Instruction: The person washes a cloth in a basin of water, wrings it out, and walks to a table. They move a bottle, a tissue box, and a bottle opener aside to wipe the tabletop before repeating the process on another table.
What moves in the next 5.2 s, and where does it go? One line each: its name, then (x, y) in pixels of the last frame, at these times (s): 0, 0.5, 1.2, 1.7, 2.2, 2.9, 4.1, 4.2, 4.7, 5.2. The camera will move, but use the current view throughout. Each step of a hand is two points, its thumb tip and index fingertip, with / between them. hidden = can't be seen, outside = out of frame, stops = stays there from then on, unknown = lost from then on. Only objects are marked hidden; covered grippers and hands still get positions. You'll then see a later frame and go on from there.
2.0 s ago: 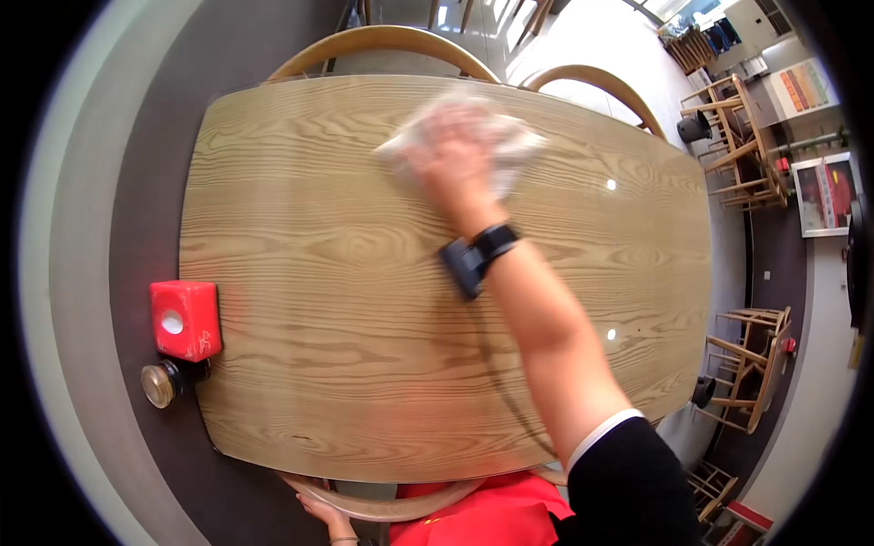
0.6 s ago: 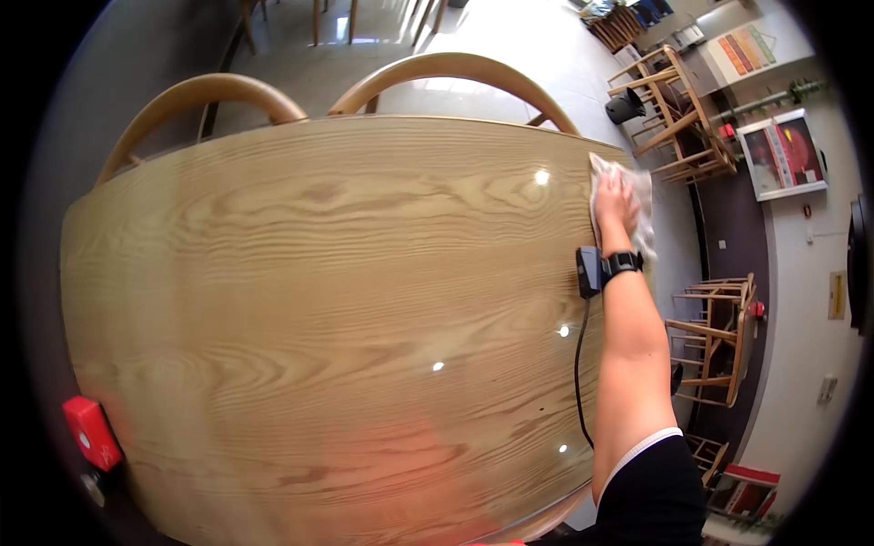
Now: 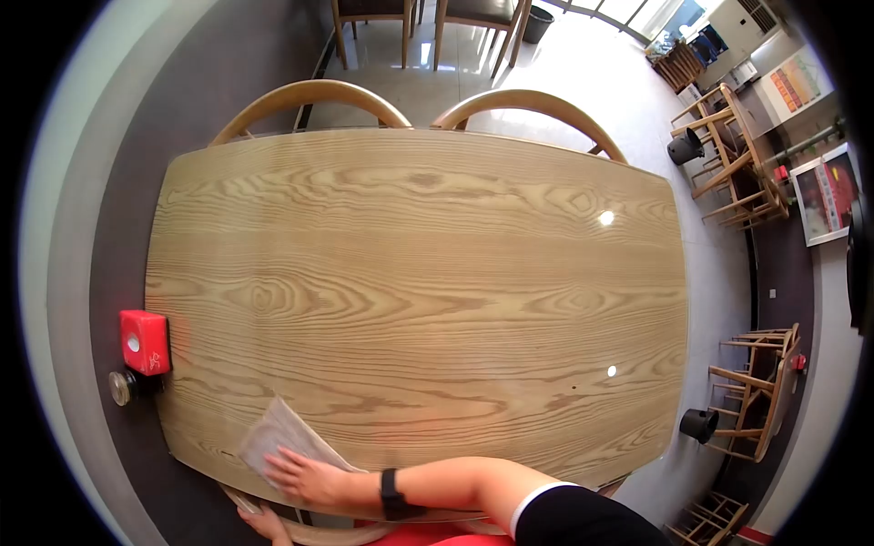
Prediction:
white cloth: (289, 444) (611, 264) (313, 473) (628, 456) (332, 478) (568, 166) (615, 190) (610, 199) (513, 496) (553, 431)
left hand: (260, 500)/(236, 503) (246, 495)/(236, 497) outside outside/(296, 537) (323, 510)/(331, 504) (324, 519)/(332, 522) (328, 520)/(337, 524) (326, 521)/(332, 528) (385, 517)/(395, 498) (432, 504)/(433, 491)
right hand: (296, 490)/(275, 477) (597, 268)/(609, 245) (295, 489)/(280, 468) (610, 446)/(633, 435) (326, 512)/(305, 483) (526, 154)/(534, 134) (594, 181)/(605, 161) (582, 195)/(595, 173) (511, 519)/(495, 507) (534, 466)/(525, 444)

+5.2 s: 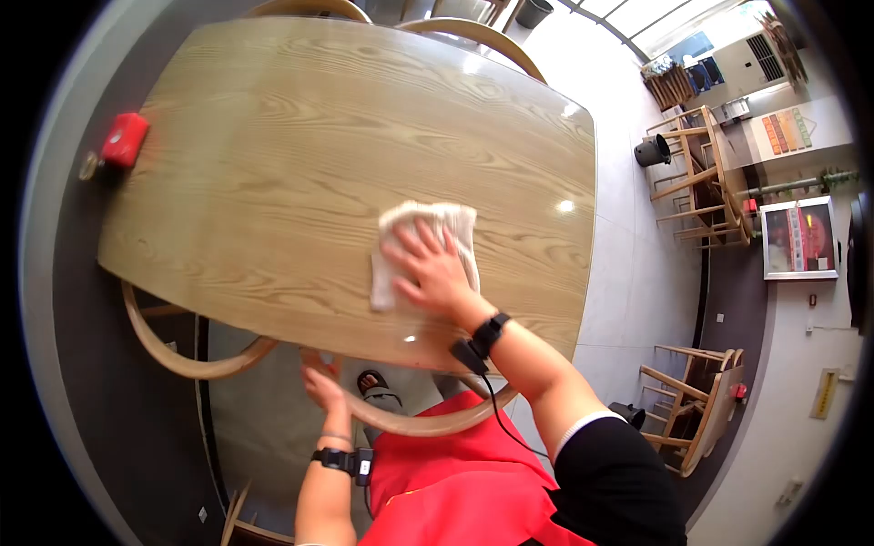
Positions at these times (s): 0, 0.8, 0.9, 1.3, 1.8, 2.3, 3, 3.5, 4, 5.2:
white cloth: (425, 254) (484, 161) (467, 261) (535, 127) (541, 232) (577, 134) (585, 223) (533, 361) outside hidden
left hand: (309, 357)/(316, 351) (301, 371)/(299, 372) (298, 372)/(297, 374) (295, 374)/(296, 373) (296, 372)/(297, 373) (294, 378)/(294, 382) (304, 366)/(299, 365) (392, 535)/(385, 529) outside outside
right hand: (402, 293)/(395, 259) (484, 161)/(478, 133) (470, 263)/(449, 237) (539, 169)/(524, 149) (534, 242)/(527, 210) (577, 166)/(569, 142) (572, 221)/(585, 201) (529, 359)/(525, 350) outside unknown

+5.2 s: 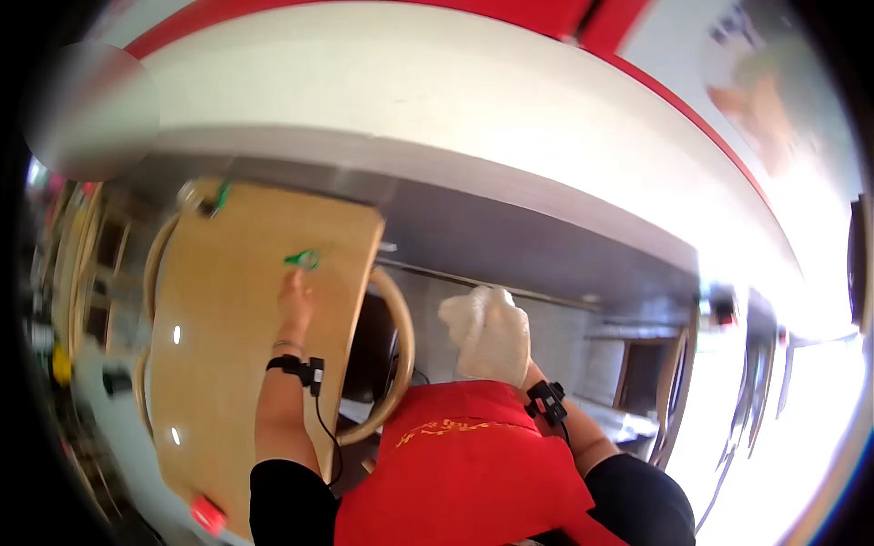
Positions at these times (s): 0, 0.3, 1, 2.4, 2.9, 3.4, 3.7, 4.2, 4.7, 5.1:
white cloth: (488, 334) (541, 329) (716, 419) (661, 483) (437, 385) (328, 215) (276, 251) (248, 226) stops
green bottle opener: (303, 258) (306, 259) (705, 307) hidden hidden hidden hidden hidden hidden hidden
green bottle opener: (220, 199) (220, 199) (220, 199) (220, 199) (220, 199) (220, 199) (220, 199) (180, 201) (204, 221) (153, 221)
left hand: (312, 282)/(307, 263) (311, 263)/(301, 244) (701, 311)/(697, 311) (716, 385)/(715, 387) (577, 517)/(576, 522) (359, 544)/outside (199, 398)/(194, 391) (199, 206)/(191, 199) (206, 229)/(206, 229) (171, 202)/(159, 216)
right hand: (470, 321)/(473, 319) (530, 319)/(533, 319) (712, 414)/(720, 410) (656, 491)/(658, 497) (434, 410)/(413, 414) (315, 234)/(313, 220) (270, 261)/(258, 239) (250, 236)/(233, 220) stops

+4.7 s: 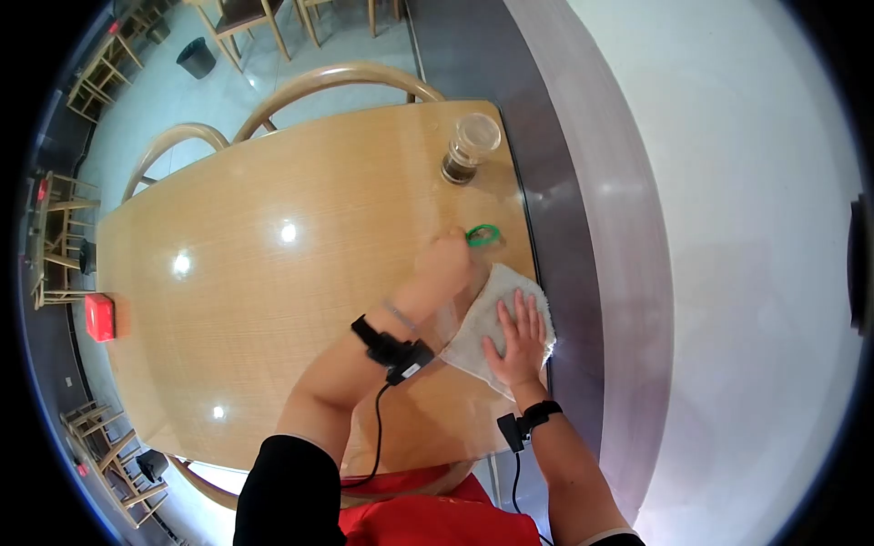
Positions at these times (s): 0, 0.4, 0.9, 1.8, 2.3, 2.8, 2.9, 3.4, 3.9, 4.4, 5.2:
white cloth: (503, 328) (499, 328) (499, 328) (492, 171) (223, 268) (367, 232) (276, 311) (515, 379) (322, 414) (360, 368) (463, 447)
green bottle opener: (479, 236) (446, 146) (218, 315) hidden hidden hidden hidden hidden hidden hidden hidden
glass bottle of dark sauce: (470, 149) (470, 149) (260, 311) (194, 379) (192, 378) (192, 375) stops
left hand: (464, 236)/(463, 230) (490, 161)/(452, 135) (286, 318)/(283, 303) (219, 365)/(189, 350) (218, 364)/(190, 352) (216, 364)/(188, 355) (216, 364)/(189, 356) stops
right hand: (489, 335)/(501, 298) (491, 335)/(500, 299) (494, 331)/(500, 297) (472, 158)/(483, 136) (215, 276)/(200, 260) (336, 230)/(354, 202) (266, 314)/(263, 283) (506, 371)/(525, 349) (317, 440)/(307, 407) (323, 382)/(340, 352) (441, 444)/(479, 440)

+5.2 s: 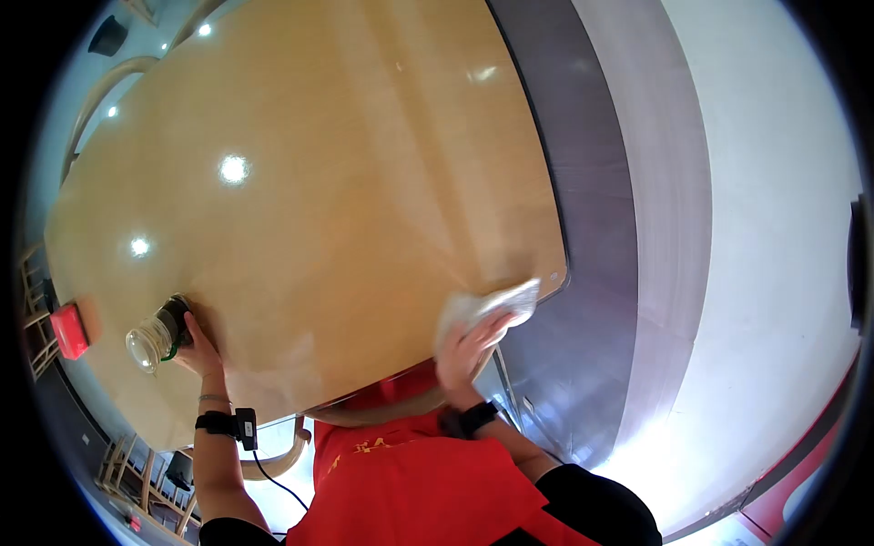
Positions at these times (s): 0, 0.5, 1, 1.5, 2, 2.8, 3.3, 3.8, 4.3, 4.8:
white cloth: (486, 314) (489, 301) (245, 132) (451, 77) (277, 377) (482, 269) (479, 263) (471, 274) (467, 279) (473, 284)
green bottle opener: hidden hidden hidden hidden (159, 372) (354, 122) (486, 47) (166, 198) (73, 332) (148, 349)
glass bottle of dark sauce: (160, 334) (161, 335) (160, 337) (162, 335) (156, 332) (406, 109) (521, 39) stops
red tissue box: (70, 330) (70, 330) (70, 330) (70, 330) (70, 330) (70, 330) (70, 330) (70, 330) (69, 332) (143, 287)
left hand: (187, 307)/(164, 318) (189, 310)/(171, 318) (187, 311)/(166, 318) (188, 311)/(162, 323) (177, 322)/(152, 332) (414, 131)/(373, 104) (509, 64)/(492, 37) (194, 211)/(172, 210) (81, 343)/(63, 340) (159, 327)/(127, 301)
right hand: (461, 316)/(502, 302) (476, 291)/(510, 266) (219, 154)/(217, 119) (418, 54)/(436, 35) (282, 389)/(248, 366) (453, 270)/(476, 234) (452, 277)/(471, 239) (459, 273)/(474, 236) (458, 266)/(476, 236) (461, 278)/(479, 246)

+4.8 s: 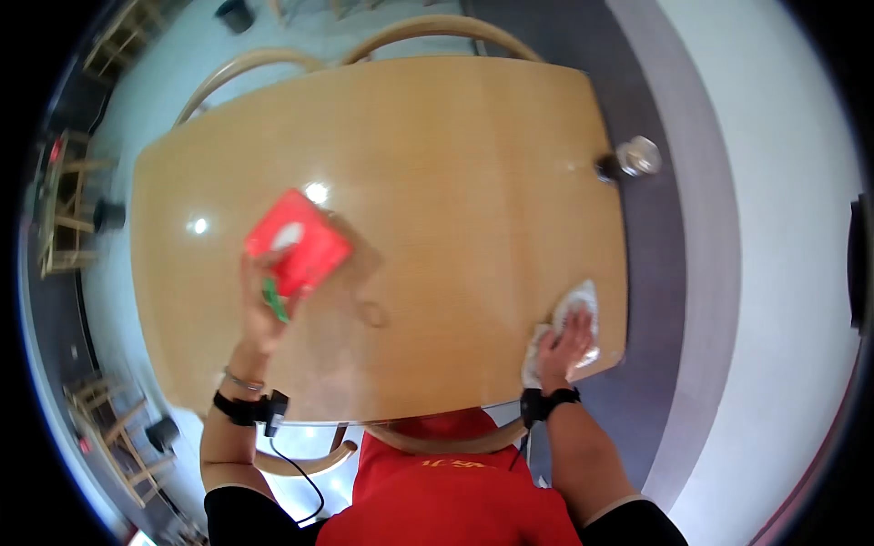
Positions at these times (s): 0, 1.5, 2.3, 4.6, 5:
white cloth: (564, 334) (566, 340) (370, 218) (421, 282) (209, 240)
green bottle opener: (275, 299) (606, 265) stops
red tissue box: (298, 244) (617, 211) stops
left hand: (306, 283)/(285, 246) (391, 337)/(385, 322) (284, 463)/(281, 459) (160, 374)/(166, 372) (158, 373)/(161, 377)
right hand: (555, 329)/(575, 306) (541, 333)/(566, 308) (382, 218)/(382, 214) (375, 291)/(379, 259) (215, 241)/(217, 218)

